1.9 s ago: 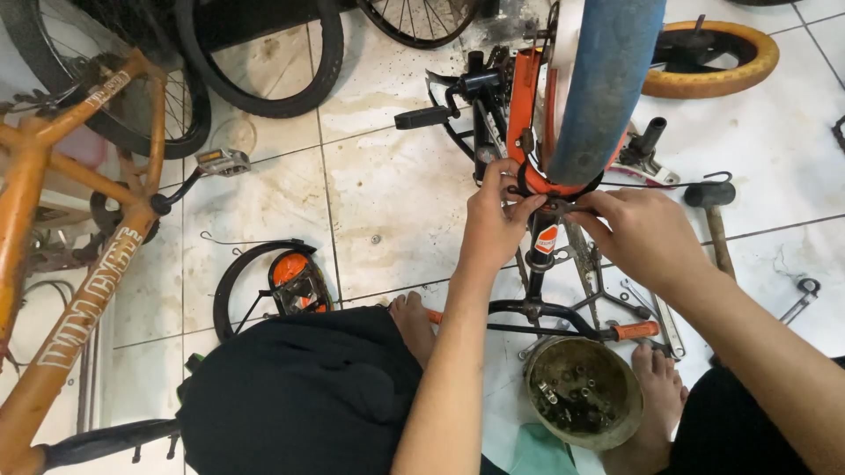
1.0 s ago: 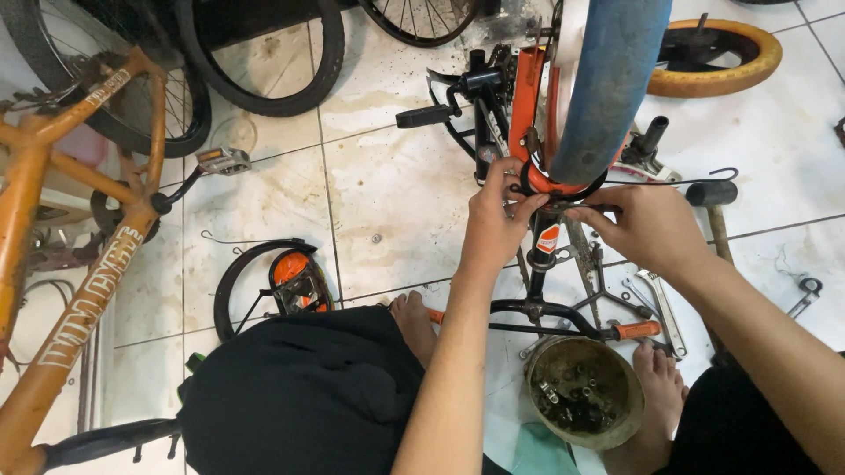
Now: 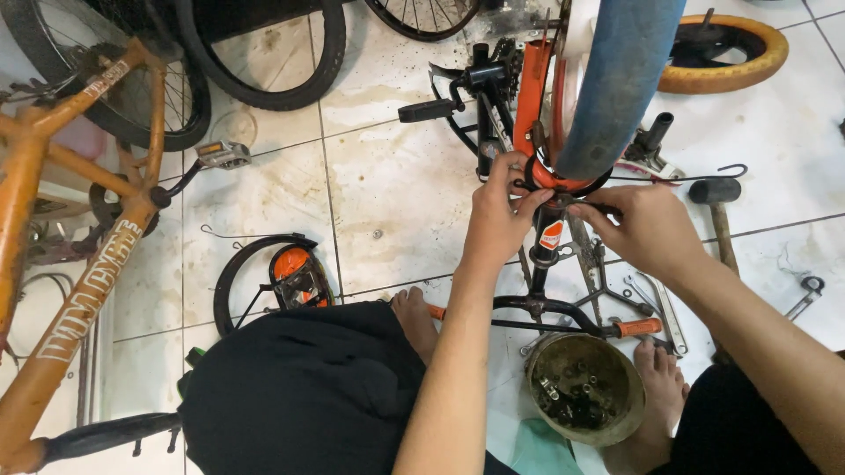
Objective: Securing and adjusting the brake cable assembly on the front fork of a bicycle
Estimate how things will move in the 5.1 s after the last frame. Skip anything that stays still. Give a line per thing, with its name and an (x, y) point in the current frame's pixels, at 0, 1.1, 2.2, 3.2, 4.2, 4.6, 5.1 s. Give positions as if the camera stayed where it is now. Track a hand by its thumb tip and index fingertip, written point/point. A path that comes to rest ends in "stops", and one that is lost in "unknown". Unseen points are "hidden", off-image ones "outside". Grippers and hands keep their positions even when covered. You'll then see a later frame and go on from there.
small dark wrench: (589, 206) (590, 204) (586, 203) (589, 201) (586, 221) (576, 218) (586, 222)
left hand: (548, 198)/(527, 161) (545, 195)/(528, 158) (546, 189)/(536, 162) (543, 184)/(552, 180) (565, 190)/(548, 176) (564, 191)/(554, 176) (549, 209)/(556, 178)
right hand: (580, 211)/(588, 202) (596, 213)/(604, 210) (590, 217)/(592, 212) (580, 212)/(597, 172) (571, 220)/(588, 214) (555, 223)/(569, 218) (576, 228)/(579, 222)

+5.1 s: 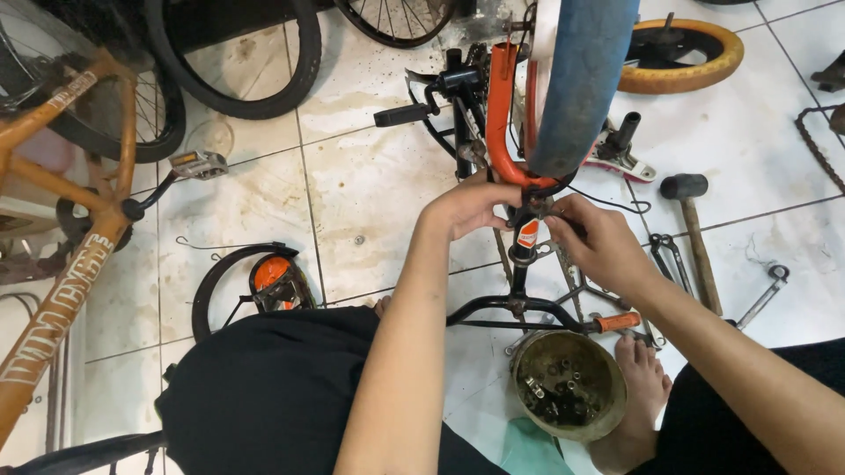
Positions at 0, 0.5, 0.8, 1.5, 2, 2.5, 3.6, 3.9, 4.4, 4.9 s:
small dark wrench: (560, 218) (563, 212) (564, 206) (570, 203) (576, 200) (580, 196) (549, 211) (553, 211) (559, 212) (569, 208)
right hand: (551, 224)/(554, 218) (554, 216)/(555, 207) (555, 209)/(557, 203) (564, 213)/(566, 199) (571, 213)/(578, 202) (571, 208)/(576, 196) (544, 224)/(552, 221) (528, 228)/(539, 223) (558, 222)/(565, 219) (564, 217)/(573, 212)

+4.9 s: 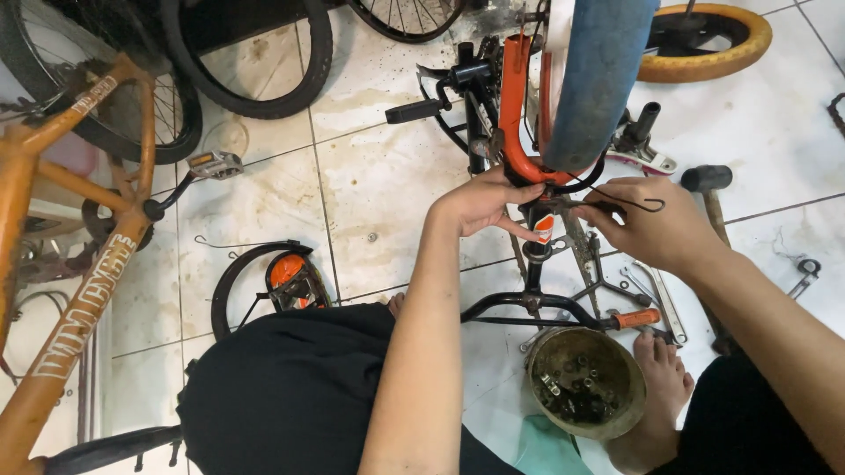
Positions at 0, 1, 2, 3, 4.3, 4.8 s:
small dark wrench: (589, 205) (590, 199) hidden (567, 217) (584, 200) (590, 198)
right hand: (583, 215)/(593, 209) (579, 207)/(588, 202) (546, 225)/(551, 240) (559, 227)/(565, 234) (580, 203)/(601, 201) (582, 205)/(602, 206)

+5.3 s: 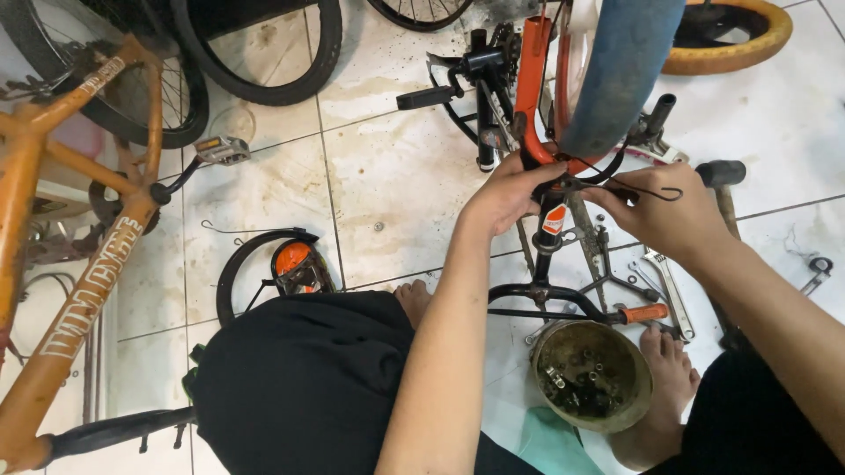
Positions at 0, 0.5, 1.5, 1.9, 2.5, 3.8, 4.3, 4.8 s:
right hand: (590, 193)/(615, 195) (538, 204)/(539, 228) (598, 195)/(608, 195) (600, 197)/(607, 196) (590, 194)/(596, 193) (601, 199)/(605, 196) (598, 190)/(615, 186) (597, 189)/(621, 180)

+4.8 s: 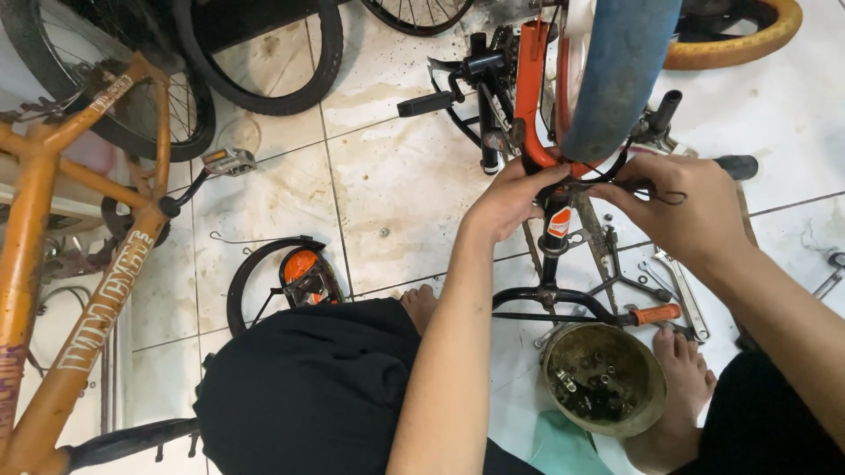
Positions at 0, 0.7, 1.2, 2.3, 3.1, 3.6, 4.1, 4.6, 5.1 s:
small dark wrench: (618, 185) (621, 182) (622, 184) (625, 181) (628, 182) (634, 180) (619, 182) (622, 183) (613, 186)
left hand: (564, 170)/(571, 163) (567, 171)/(574, 168) (565, 173)/(571, 165) (565, 171)/(572, 162) (563, 172)/(571, 163) (562, 175)/(572, 164) (562, 154)/(570, 152) (564, 162)/(555, 166) (553, 144)/(525, 138)
right hand: (601, 193)/(626, 184) (603, 194)/(619, 182) (603, 193)/(623, 187) (607, 191)/(631, 183) (599, 190)/(633, 183) (603, 210)/(633, 180) (596, 188)/(607, 180) (604, 183)/(620, 182) (611, 183)/(623, 182)

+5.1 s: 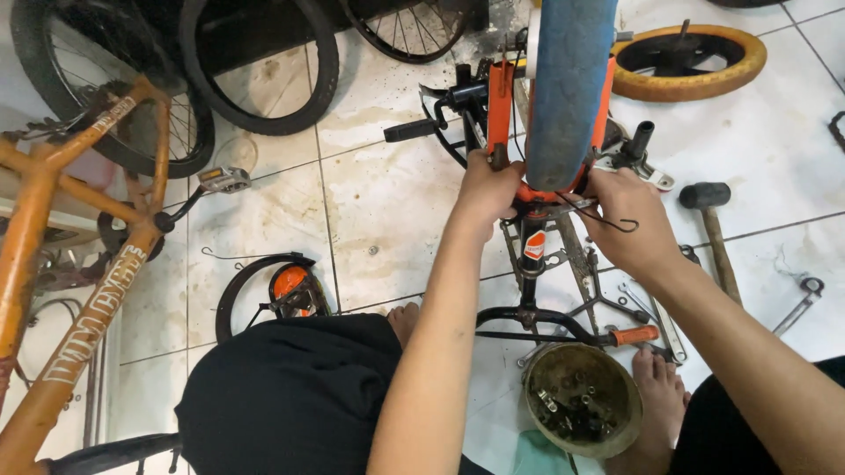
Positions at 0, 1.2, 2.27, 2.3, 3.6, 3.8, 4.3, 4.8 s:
left hand: (525, 164)/(500, 157) (505, 176)/(520, 175) (509, 170)/(526, 177) (509, 171)/(526, 178) (518, 158)/(498, 159) (522, 168)/(492, 163) (515, 181)/(496, 160) (502, 187)/(516, 175)

